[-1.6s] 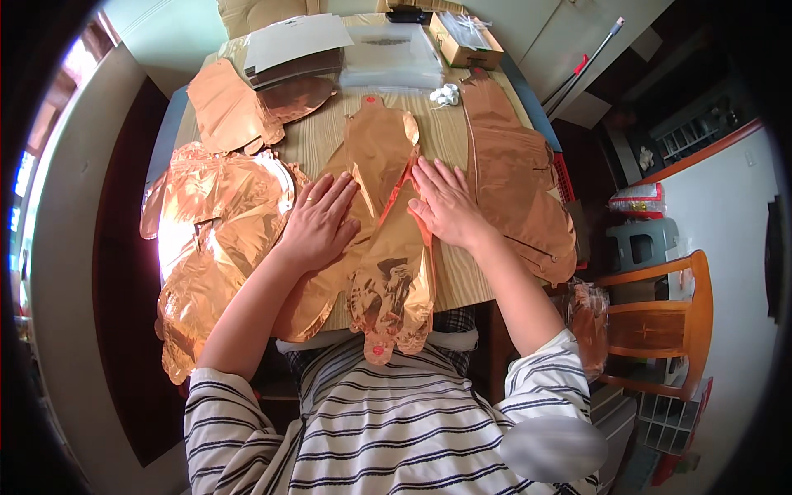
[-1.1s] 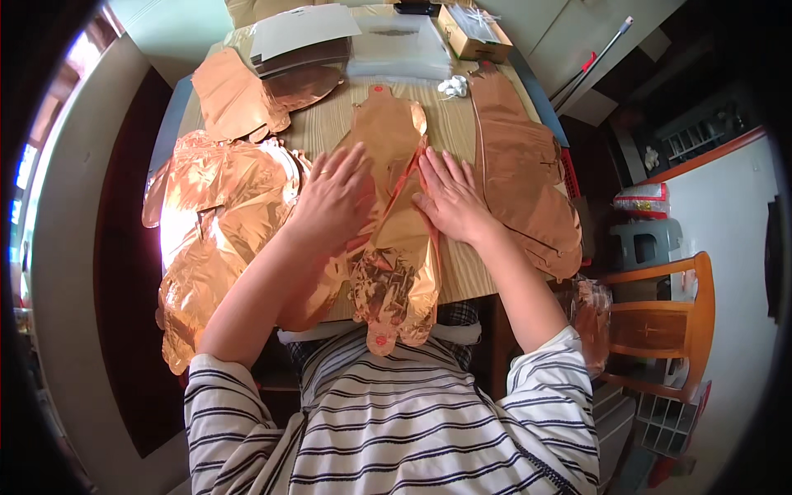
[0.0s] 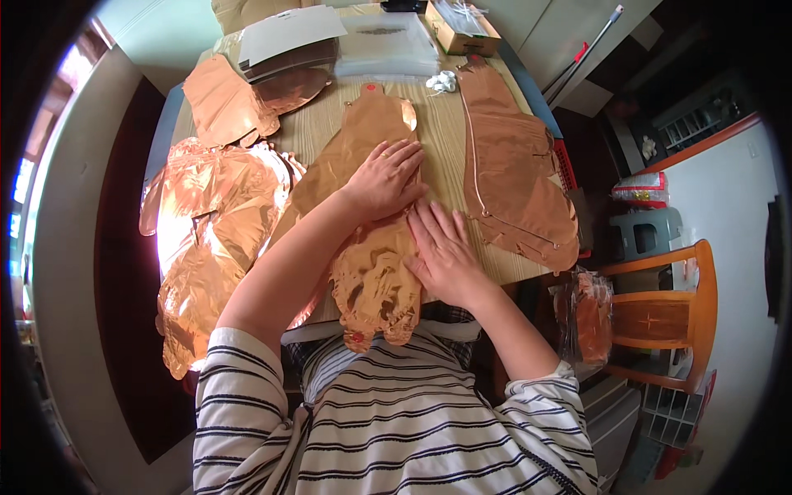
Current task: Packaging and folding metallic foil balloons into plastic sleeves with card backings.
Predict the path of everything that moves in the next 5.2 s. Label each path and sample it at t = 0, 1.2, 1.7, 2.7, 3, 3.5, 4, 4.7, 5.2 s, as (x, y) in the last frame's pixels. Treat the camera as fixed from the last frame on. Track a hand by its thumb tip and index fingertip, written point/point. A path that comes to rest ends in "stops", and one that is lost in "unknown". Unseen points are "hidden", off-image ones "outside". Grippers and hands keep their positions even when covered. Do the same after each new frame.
copper foil letter balloon bundle: (371, 210) (363, 222) (396, 214) (381, 209) (382, 208) (384, 211) (384, 205) (379, 201) (376, 186)
left hand: (421, 188)/(421, 150) (298, 339)/(312, 350) (415, 323)/(412, 311) (365, 244)/(359, 200) (347, 203)/(348, 174) (345, 176)/(342, 152) (358, 244)/(352, 204) (314, 146)/(299, 117) (358, 229)/(350, 184)
right hand: (405, 259)/(416, 208) (423, 271)/(415, 225) (427, 273)/(413, 240) (380, 282)/(377, 269) (364, 300)/(364, 283) (353, 294)/(346, 258) (361, 319)/(357, 278) (341, 99)/(346, 85) (304, 44)/(306, 47)

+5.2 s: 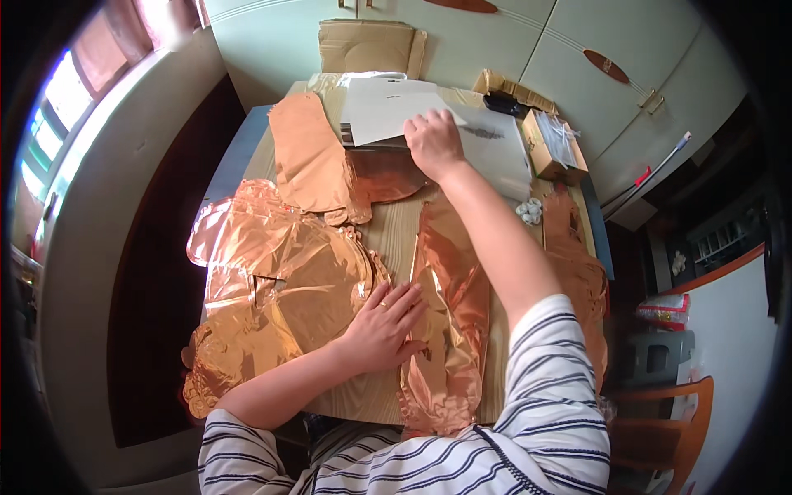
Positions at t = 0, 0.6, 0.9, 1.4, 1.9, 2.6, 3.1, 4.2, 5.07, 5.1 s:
copper foil letter balloon bundle: (448, 309) (446, 384) (450, 396) (443, 416) (444, 414) (451, 369) (510, 343) (449, 386) (438, 376) (438, 374)
FALL printed backing card: (396, 114) (468, 341) (457, 357) (454, 377) (456, 375) (447, 385) (511, 373) (450, 397) (437, 386) (437, 384)
left hand: (420, 344)/(425, 300) (392, 386)/(391, 366) (395, 398)/(425, 371) (395, 423)/(422, 404) (407, 415)/(422, 405) (403, 413)/(399, 421) (429, 444)/(440, 432) (392, 418)/(420, 418) (404, 428)/(412, 416) (405, 428)/(413, 416)
right hand: (413, 131)/(412, 134) (483, 371)/(469, 375) (500, 427)/(495, 409) (466, 447)/(463, 440) (479, 418)/(480, 409) (445, 437)/(462, 426) (518, 410)/(518, 404) (464, 438)/(459, 439) (470, 424)/(479, 411) (462, 422)/(468, 408)

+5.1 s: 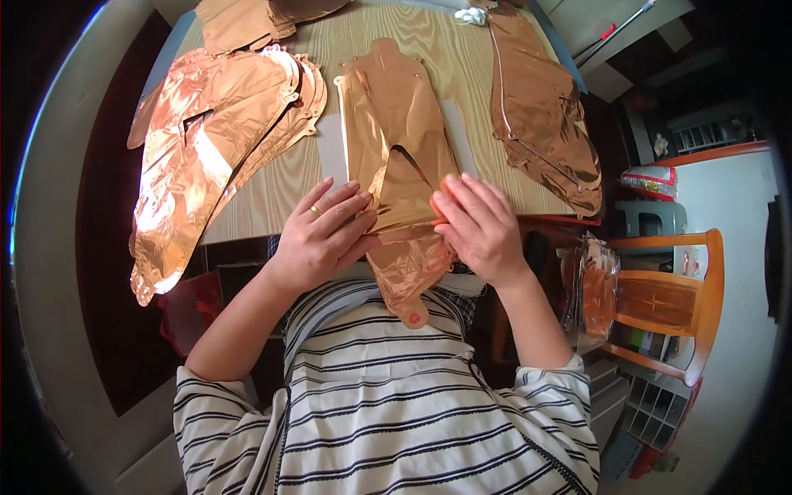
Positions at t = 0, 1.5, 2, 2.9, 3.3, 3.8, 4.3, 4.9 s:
copper foil letter balloon bundle: (396, 161) (401, 148) (406, 46) (399, 105) (400, 117) (401, 102) (397, 130) (385, 127)
FALL printed backing card: (396, 171) (399, 172) (400, 82) (405, 133) (405, 133) (405, 133) (405, 133) (479, 85)
left hand: (370, 242)/(373, 216) (351, 234)/(360, 224) (337, 148)/(347, 139) (428, 193)/(451, 162) (385, 74)/(393, 37) (416, 207)/(426, 137) (389, 246)/(413, 197) (377, 228)/(392, 198)
right hand: (441, 224)/(443, 196) (456, 223)/(453, 205) (483, 140)/(479, 121) (377, 256)/(362, 202) (376, 247)/(358, 192) (502, 182)/(505, 185) (475, 213)/(472, 232) (527, 133)/(516, 143)

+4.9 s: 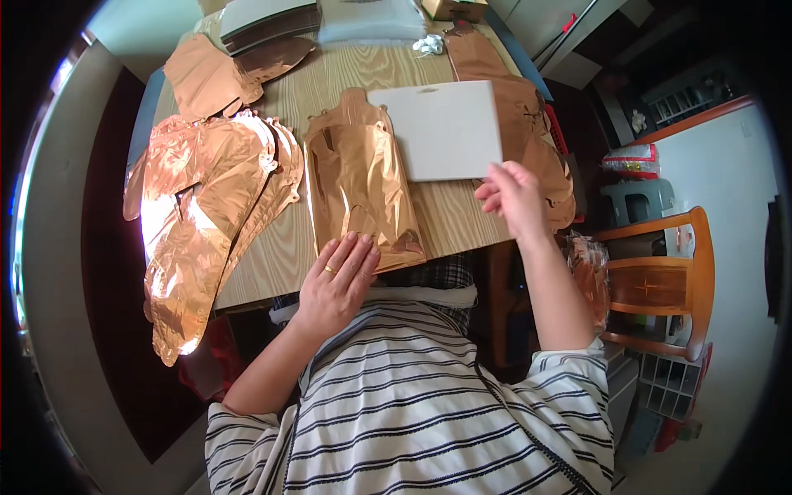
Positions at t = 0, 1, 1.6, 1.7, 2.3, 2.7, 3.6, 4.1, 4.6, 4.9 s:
copper foil letter balloon bundle: (359, 183) (363, 157) (381, 185) (381, 182) (392, 173) (392, 170) (390, 176) (391, 169) (386, 176) (389, 161)
FALL printed backing card: (439, 131) (395, 213) stops
left hand: (366, 275)/(375, 249) (360, 245)/(368, 223) (364, 262)/(371, 228) (353, 251)/(353, 215) (342, 230)/(343, 197) (357, 265)/(361, 238) (367, 210)/(342, 185) (360, 208)/(341, 173) (353, 215)/(327, 170) (350, 210)/(334, 157)
right hand: (491, 165)/(482, 176) (443, 260)/(449, 275) (457, 269)/(475, 262) (442, 282)/(454, 262) (380, 266)/(374, 242) (407, 263)/(403, 240) (417, 249)/(413, 234) (418, 247)/(412, 218) (438, 206)/(433, 209) (440, 203)/(440, 199)

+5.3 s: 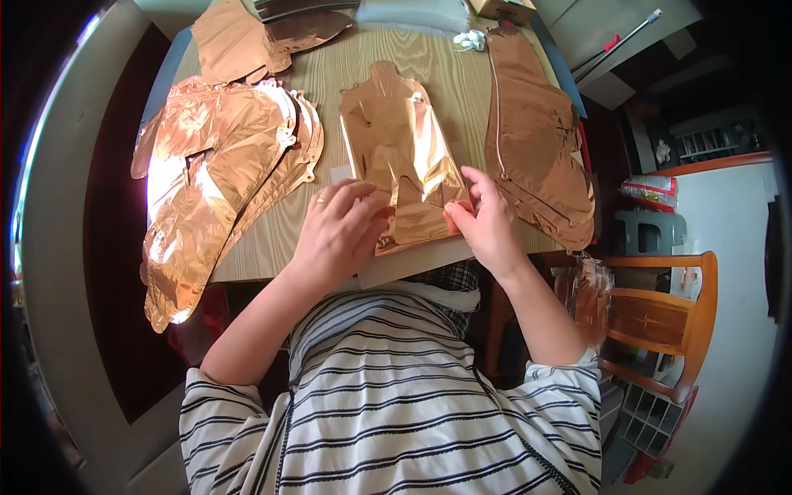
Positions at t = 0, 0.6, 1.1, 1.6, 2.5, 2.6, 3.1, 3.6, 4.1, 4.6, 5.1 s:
copper foil letter balloon bundle: (398, 158) (403, 157) (402, 158) (403, 157) (404, 159) (404, 160) (400, 147) (412, 157) (404, 160) (407, 174) (403, 193)
FALL printed backing card: (411, 218) (411, 218) (411, 218) (411, 218) (411, 218) (411, 218) (411, 218) (411, 218) (411, 218) (414, 222) (407, 249)
left hand: (377, 224)/(385, 192) (383, 235)/(387, 198) (370, 243)/(381, 198) (372, 246)/(381, 194) (369, 251)/(375, 180) (366, 252)/(376, 182) (448, 228)/(470, 183) (416, 192)/(426, 127) (351, 300)/(372, 244) (346, 317)/(343, 292) (347, 293)/(352, 272)
right hand: (449, 205)/(463, 175) (401, 267)/(401, 226) (394, 285)/(387, 237) (398, 293)/(389, 244) (381, 292)/(395, 232) (397, 285)/(414, 227) (396, 284)/(403, 234) (402, 284)/(404, 231) (430, 270)/(405, 229) (417, 268)/(407, 246) (416, 286)/(403, 270)

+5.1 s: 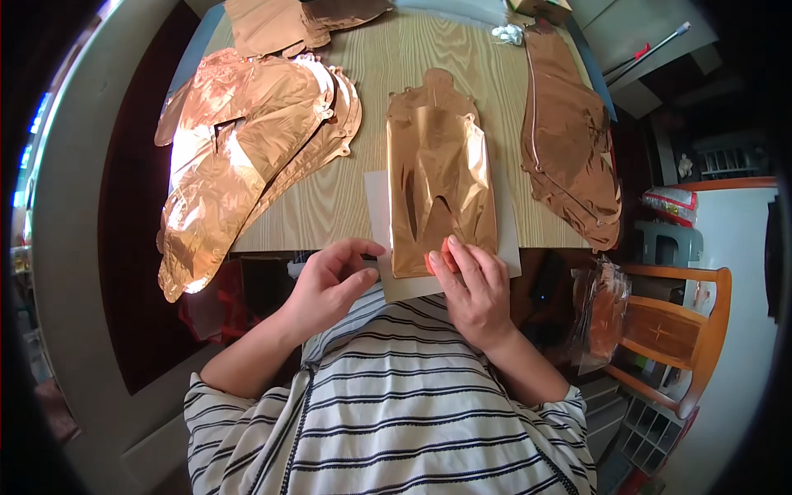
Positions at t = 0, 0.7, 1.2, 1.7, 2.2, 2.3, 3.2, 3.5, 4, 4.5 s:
copper foil letter balloon bundle: (439, 176) (437, 173) (435, 173) (438, 173) (436, 172) (435, 172) (442, 171) (441, 167) (430, 211) (429, 242)
FALL printed backing card: (441, 231) (442, 224) (441, 223) (443, 222) (443, 222) (443, 221) (446, 217) (446, 217) (438, 265) (432, 292)
left hand: (375, 273)/(381, 251) (391, 275)/(390, 271) (391, 268)/(383, 271) (393, 269)/(383, 269) (394, 275)/(381, 273) (393, 271)/(379, 272) (383, 260)/(368, 246) (389, 256)/(373, 225) (377, 287)/(355, 244) (380, 274)/(370, 224)
right hand: (445, 271)/(434, 253) (442, 270)/(424, 244) (442, 271)/(426, 242) (443, 271)/(427, 239) (444, 271)/(429, 239) (443, 270)/(427, 238) (416, 281)/(397, 250) (417, 281)/(402, 253) (513, 275)/(508, 278) (479, 292)/(481, 276)

